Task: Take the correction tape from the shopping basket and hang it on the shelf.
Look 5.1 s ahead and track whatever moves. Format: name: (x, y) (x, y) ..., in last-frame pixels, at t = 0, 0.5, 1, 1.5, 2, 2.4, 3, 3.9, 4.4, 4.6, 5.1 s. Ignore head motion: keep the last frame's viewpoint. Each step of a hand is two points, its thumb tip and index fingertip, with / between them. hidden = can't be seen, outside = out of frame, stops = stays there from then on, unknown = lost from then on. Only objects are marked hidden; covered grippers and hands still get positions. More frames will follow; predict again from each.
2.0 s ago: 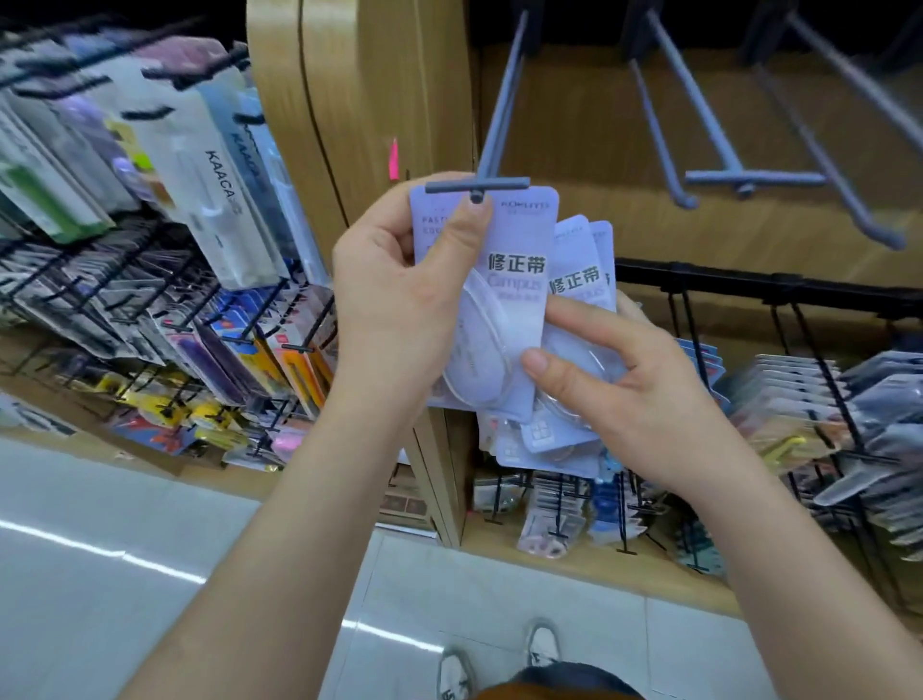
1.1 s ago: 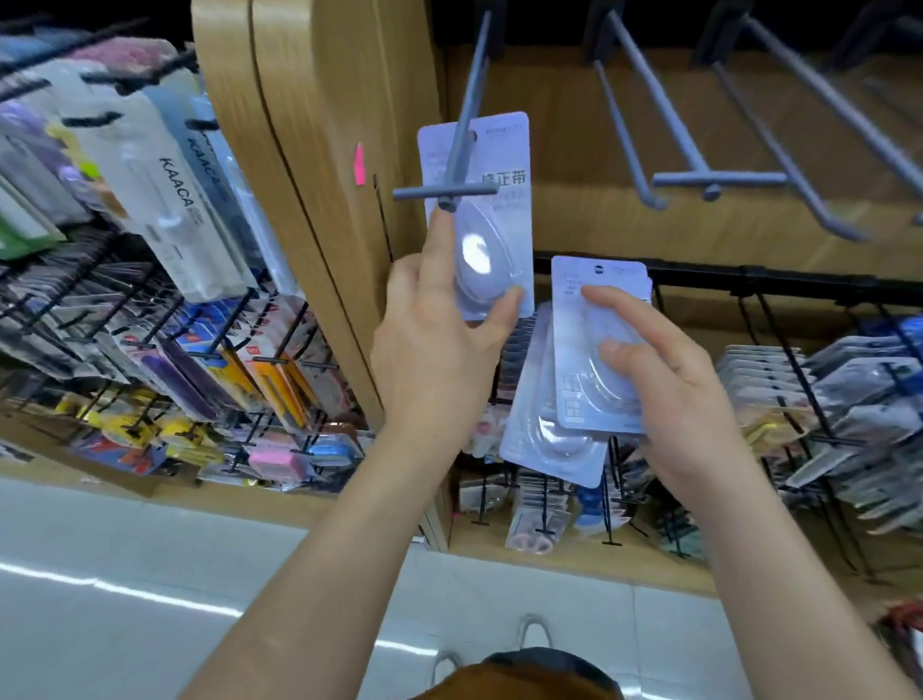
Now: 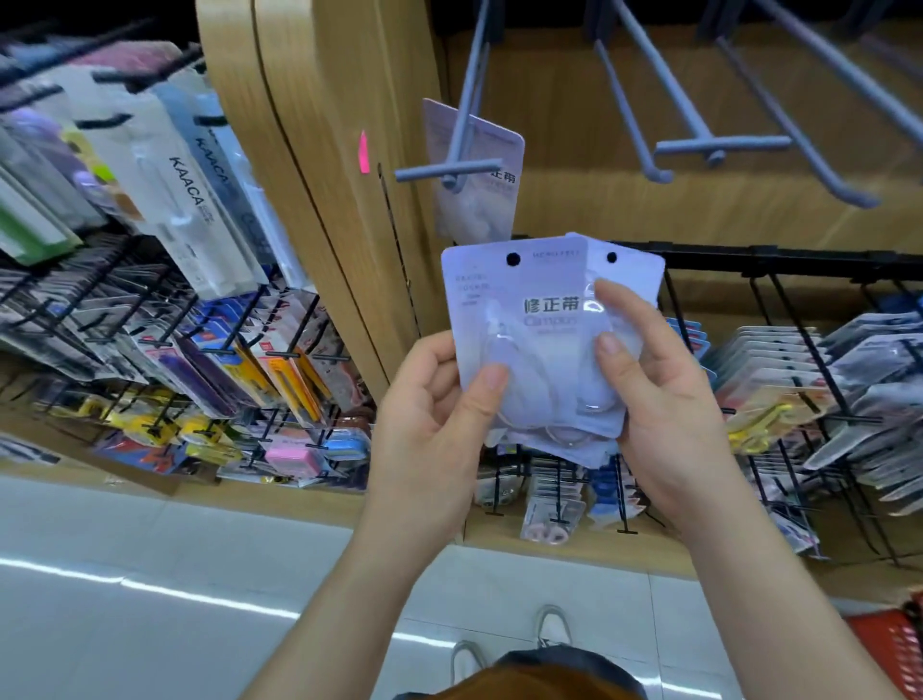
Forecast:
purple correction tape pack: (516, 335) (459, 281) (476, 237) (472, 125) stops
purple correction tape pack: (617, 329) (562, 319) (605, 339) (556, 355) (476, 294) (469, 289) (478, 225) (467, 146) stops
purple correction tape pack: (568, 440) (543, 437) (592, 447) (604, 409) (551, 371) (543, 385) (552, 392) (518, 369) (475, 280) (475, 284) (472, 266)
left hand: (501, 361)/(495, 342) (440, 303)/(442, 273) (456, 253)/(472, 276) (552, 352)/(542, 341) (478, 313)/(447, 285) (464, 284)/(447, 258) (464, 206)/(457, 200) (500, 301)/(511, 298) (454, 196)/(448, 178) (449, 195)/(452, 175) (452, 296)/(459, 280)
right hand: (601, 328)/(591, 282) (556, 328)/(552, 279) (605, 344)/(633, 295) (543, 392)/(592, 294) (534, 348)/(505, 326) (524, 330)/(495, 314) (533, 357)/(523, 329) (529, 377)/(513, 349) (527, 332)/(501, 355) (525, 336)/(498, 353) (524, 334)/(503, 323)

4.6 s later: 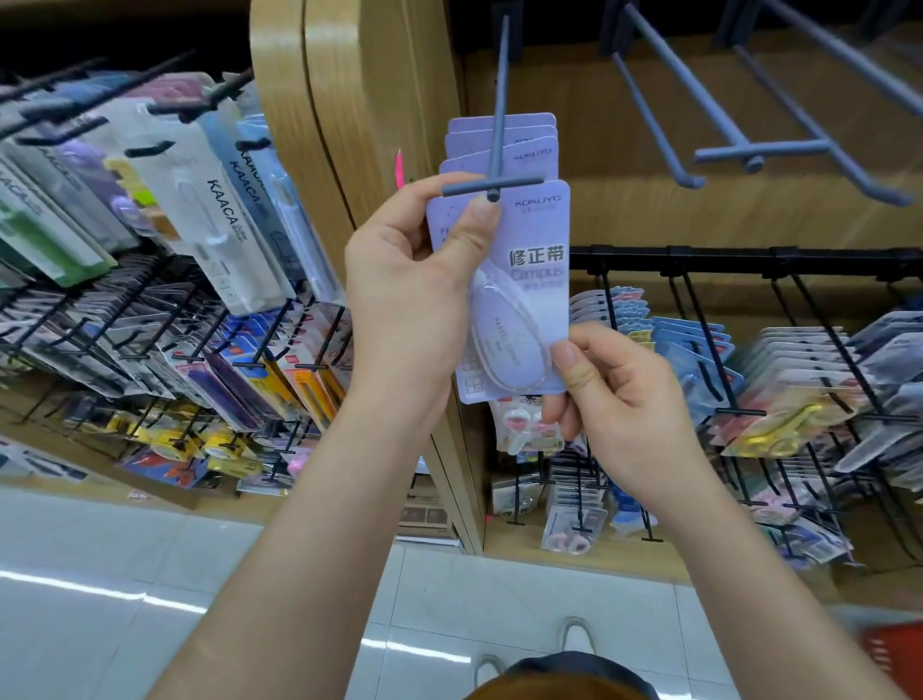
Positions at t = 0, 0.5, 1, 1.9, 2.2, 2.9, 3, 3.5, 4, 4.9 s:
purple correction tape pack: (508, 292) (503, 275) (505, 226) hidden hidden hidden hidden hidden hidden hidden
left hand: (482, 207)/(485, 188) (485, 304)/(490, 289) (490, 289)/(486, 292) outside outside outside outside outside outside outside
right hand: (556, 342)/(532, 359) (553, 340)/(534, 329) (606, 345)/(592, 325) outside outside outside outside outside outside outside

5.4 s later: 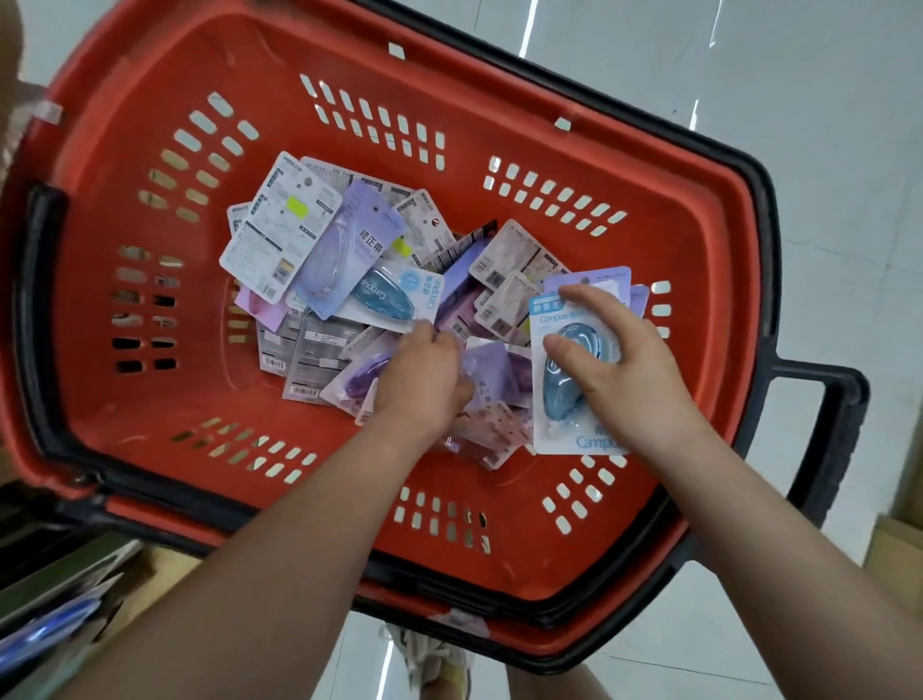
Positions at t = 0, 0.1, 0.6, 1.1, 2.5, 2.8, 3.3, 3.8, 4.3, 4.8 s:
purple correction tape pack: (487, 375) (447, 325) hidden hidden hidden hidden hidden hidden hidden hidden
purple correction tape pack: (637, 300) (659, 296) hidden hidden hidden hidden hidden hidden hidden hidden
left hand: (466, 367)/(447, 342) (443, 332)/(409, 331) unknown
right hand: (546, 334)/(553, 287) (558, 331)/(554, 308) unknown

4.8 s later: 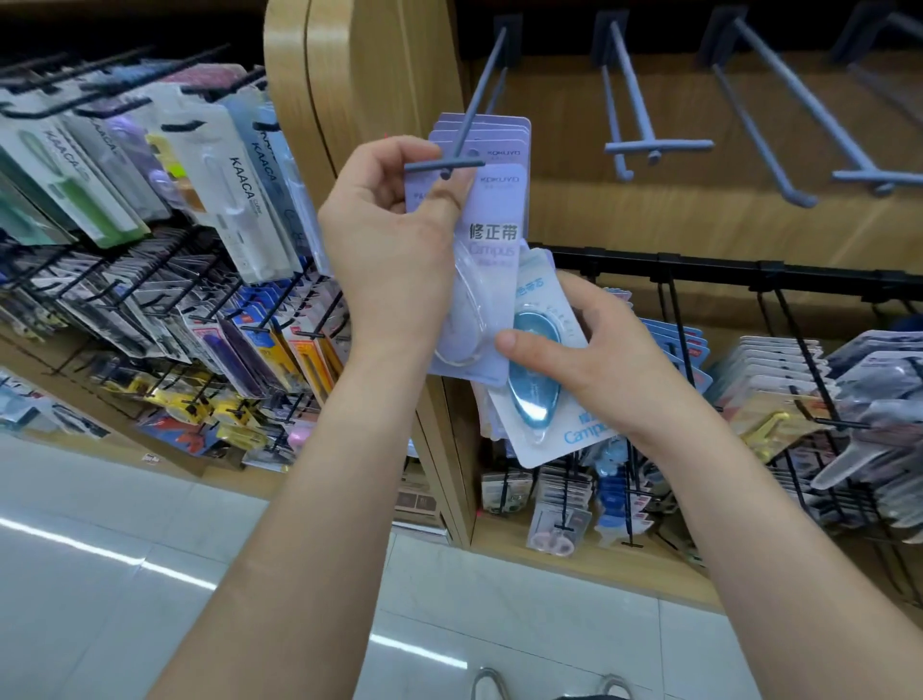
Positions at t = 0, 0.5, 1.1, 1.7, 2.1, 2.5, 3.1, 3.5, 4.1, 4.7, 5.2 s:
purple correction tape pack: (470, 271) (472, 263) (483, 210) (490, 200) (490, 200) (490, 200) (490, 200) (490, 200) hidden hidden hidden
purple correction tape pack: hidden hidden (566, 249) (601, 331) (647, 352) (613, 355) (506, 287) (487, 259) (487, 215) (481, 143) (481, 143)
purple correction tape pack: hidden hidden hidden hidden (646, 465) (648, 478) (576, 408) (549, 400) (526, 341) (514, 363) (481, 269)
blue correction tape pack: (539, 364) (552, 345) (583, 352) (536, 342) (499, 352) (521, 340) (416, 292) (406, 325) (400, 340) (441, 292) (397, 293)
left hand: (461, 171)/(439, 159) (457, 193)/(444, 167) (492, 254)/(438, 203) (533, 334)/(528, 335) (505, 336)/(483, 251) (564, 303)/(573, 305) (443, 251)/(458, 269) (440, 284)/(453, 288) (421, 326)/(440, 301) (474, 289)/(490, 301) (437, 255)/(455, 266)
right hand: (495, 336)/(497, 298) (508, 309)/(512, 288) (567, 314)/(568, 292) (553, 373)/(554, 309) (633, 394)/(696, 266) (617, 415)/(644, 297) (542, 359)/(527, 324) (527, 329)/(503, 312) (507, 300)/(507, 295) (551, 385)/(528, 362) (541, 298)/(524, 306)

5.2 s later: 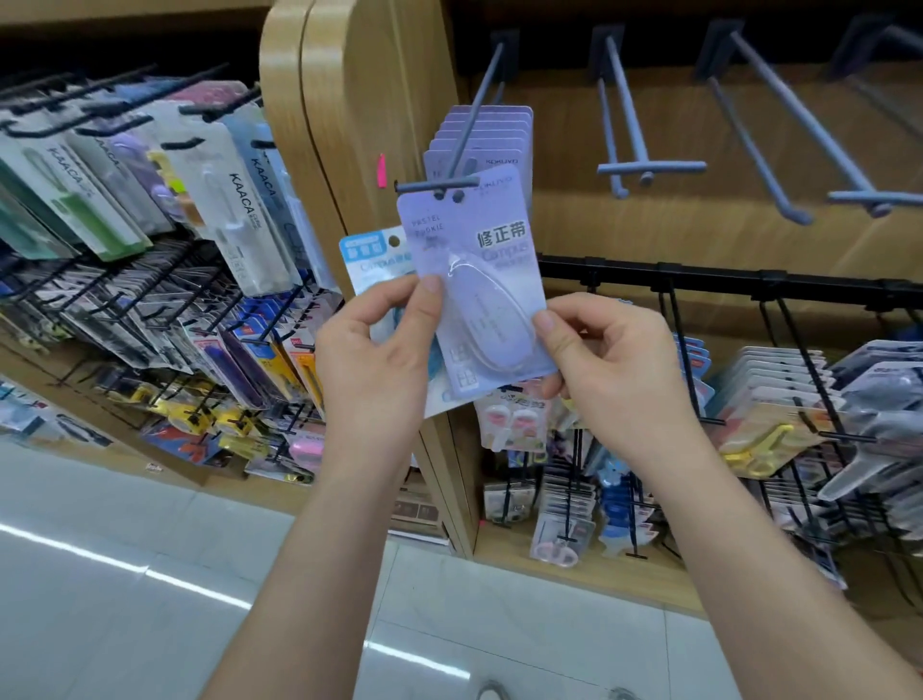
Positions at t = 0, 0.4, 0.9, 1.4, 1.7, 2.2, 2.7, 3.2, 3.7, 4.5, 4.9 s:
purple correction tape pack: (477, 284) (469, 292) (476, 263) (488, 205) stops
blue correction tape pack: (392, 310) (393, 332) (385, 337) (440, 355) (458, 354) (686, 397) outside outside outside outside outside
left hand: (432, 272)/(451, 283) (416, 282)/(443, 308) (415, 321)/(435, 299) (458, 353)/(391, 248) (439, 312)/(432, 285) (655, 332)/(670, 340) outside outside outside outside outside
right hand: (538, 313)/(520, 322) (521, 323)/(505, 346) (524, 310)/(507, 326) (522, 245)/(506, 273) (529, 291)/(512, 307) (672, 450)/(674, 450) outside outside outside outside outside

